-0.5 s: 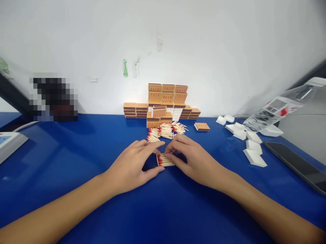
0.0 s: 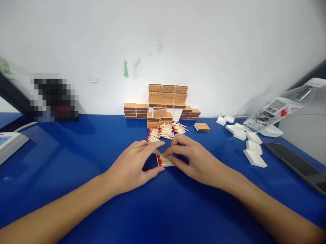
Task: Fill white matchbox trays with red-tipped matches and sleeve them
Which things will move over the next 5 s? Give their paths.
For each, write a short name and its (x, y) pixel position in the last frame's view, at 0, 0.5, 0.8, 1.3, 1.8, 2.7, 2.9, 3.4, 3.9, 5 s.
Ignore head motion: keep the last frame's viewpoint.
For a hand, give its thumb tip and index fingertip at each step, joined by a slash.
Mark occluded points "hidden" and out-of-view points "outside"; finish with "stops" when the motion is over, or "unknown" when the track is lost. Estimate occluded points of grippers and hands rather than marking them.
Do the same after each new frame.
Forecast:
white matchbox tray with matches: (166, 161) (165, 158) (163, 150) (162, 149) hidden hidden hidden hidden hidden hidden
orange matchbox sleeve: (202, 127) (202, 126) (197, 129) (177, 147) (165, 157) (191, 115) (205, 108) (147, 93) (134, 101) (140, 101)
left hand: (162, 167)/(166, 144) (161, 164)/(164, 145) (158, 157)/(159, 136) (157, 155)/(158, 135) (167, 170)/(164, 138) (154, 150)/(156, 136) (153, 151)/(156, 139) (153, 155)/(158, 145) (153, 155)/(157, 147) (150, 149)/(153, 142)
right hand: (171, 155)/(164, 158) (207, 130)/(200, 122) (197, 133)/(192, 127) (180, 156)/(172, 143) (170, 165)/(160, 144) (197, 118)/(195, 114) (207, 108)/(207, 107) (154, 98)/(152, 95) (139, 102)/(138, 103) (194, 108)/(196, 108)

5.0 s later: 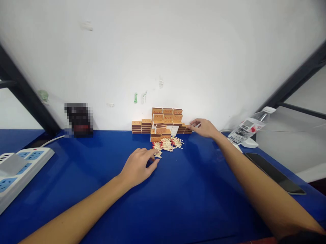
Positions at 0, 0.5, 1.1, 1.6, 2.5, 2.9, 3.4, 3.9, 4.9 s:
white matchbox tray: (211, 134) (211, 134) (210, 137) (206, 142) (206, 142) (206, 142) (189, 148) (166, 169) (166, 167)
white matchbox tray: (220, 141) (220, 141) (221, 141) (221, 141) (210, 147) (212, 150) (205, 156) stops
small bunch of red-tipped matches: hidden hidden hidden hidden hidden hidden hidden (157, 149) (167, 154)
left hand: (158, 159)/(160, 154) (157, 157)/(160, 151) (157, 156)/(159, 150) (158, 157)/(160, 151) (158, 157)/(160, 152) (158, 157)/(160, 152) (160, 160)/(159, 153) (162, 176)/(159, 167) (162, 173)/(161, 167)
right hand: (189, 125)/(191, 125) (213, 131)/(215, 131) (206, 140)/(205, 138) (217, 143)/(219, 141) (208, 143)/(204, 143) (206, 145)/(206, 148) (190, 154)/(192, 157) (160, 152)/(164, 154) (168, 156)/(170, 156)

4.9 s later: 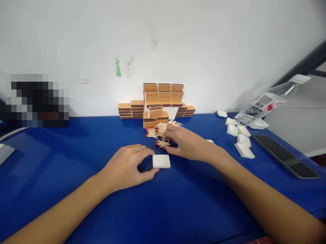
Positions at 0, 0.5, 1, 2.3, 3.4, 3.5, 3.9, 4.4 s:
white matchbox tray: (161, 161) (162, 159) (162, 159) (160, 156) (158, 148) stops
small bunch of red-tipped matches: (162, 144) (165, 145) (164, 145) (164, 146) (159, 149) stops
left hand: (156, 168)/(156, 160) (156, 165)/(155, 158) (156, 165)/(156, 158) (156, 163)/(153, 155) (154, 154)/(152, 146) stops
right hand: (163, 146)/(166, 146) (166, 148)/(163, 146) (167, 148)/(167, 150) (167, 145)/(167, 147) (167, 146)/(172, 150) (166, 146)/(170, 150) (162, 152)/(162, 148) (164, 149)/(165, 152)

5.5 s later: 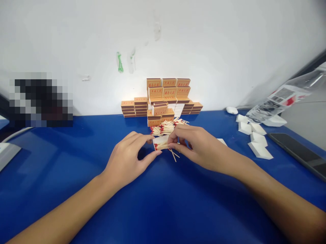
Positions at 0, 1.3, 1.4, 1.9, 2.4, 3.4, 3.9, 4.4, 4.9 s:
white matchbox tray: (161, 143) (163, 145) (162, 144) (157, 138) (161, 144) (166, 152) (154, 135) (159, 141) (159, 141)
left hand: (160, 152)/(156, 139) (162, 154)/(159, 142) (161, 153)/(158, 141) (156, 144)/(151, 139) (159, 150)/(154, 143) (164, 159)/(160, 150) (153, 142)/(148, 136) (158, 146)/(152, 139) (158, 147)/(152, 139)
right hand: (170, 144)/(172, 148) (170, 146)/(169, 149) (171, 145)/(168, 148) (174, 154)/(180, 156) (182, 147)/(186, 151) (171, 151)/(174, 152) (173, 144)/(171, 144) (173, 147)/(174, 148) (177, 147)/(179, 150)

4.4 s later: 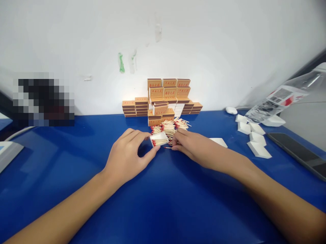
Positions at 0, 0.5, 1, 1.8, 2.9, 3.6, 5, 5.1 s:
white matchbox tray: (159, 140) (159, 140) (162, 144) (166, 149) (159, 140) (162, 146) (166, 149) (167, 149)
left hand: (158, 145)/(153, 138) (158, 145)/(152, 138) (160, 150)/(156, 143) (163, 153)/(159, 146) (157, 146)/(152, 139) (160, 151)/(156, 145) (164, 155)/(160, 147) (164, 155)/(160, 147)
right hand: (173, 146)/(174, 147) (177, 146)/(179, 149) (178, 139)/(182, 143) (171, 144)/(173, 146) (173, 144)/(179, 147) (175, 139)/(180, 143) (171, 147)/(172, 148) (170, 146)/(172, 147)

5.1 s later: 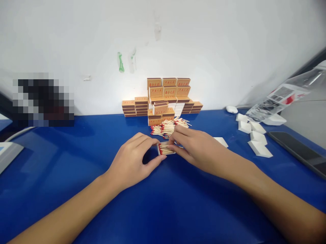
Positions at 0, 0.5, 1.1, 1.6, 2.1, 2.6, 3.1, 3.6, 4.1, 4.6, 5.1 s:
white matchbox tray: (167, 148) (166, 147) (166, 146) (166, 146) (166, 147) (169, 160) (169, 161) (169, 160) stops
left hand: (164, 155)/(160, 147) (164, 154)/(160, 142) (164, 153)/(161, 142) (163, 153)/(161, 141) (164, 155)/(161, 144) (166, 167)/(161, 158) (167, 169)/(162, 159) (165, 167)/(162, 157) stops
right hand: (170, 146)/(172, 147) (170, 144)/(171, 147) (170, 145)/(169, 146) (173, 142)/(170, 143) (171, 145)/(169, 146) (173, 157)/(176, 160) (174, 158)/(176, 164) (176, 146)/(182, 149) (172, 153)/(177, 158) (176, 145)/(182, 150) (174, 139)/(178, 141)

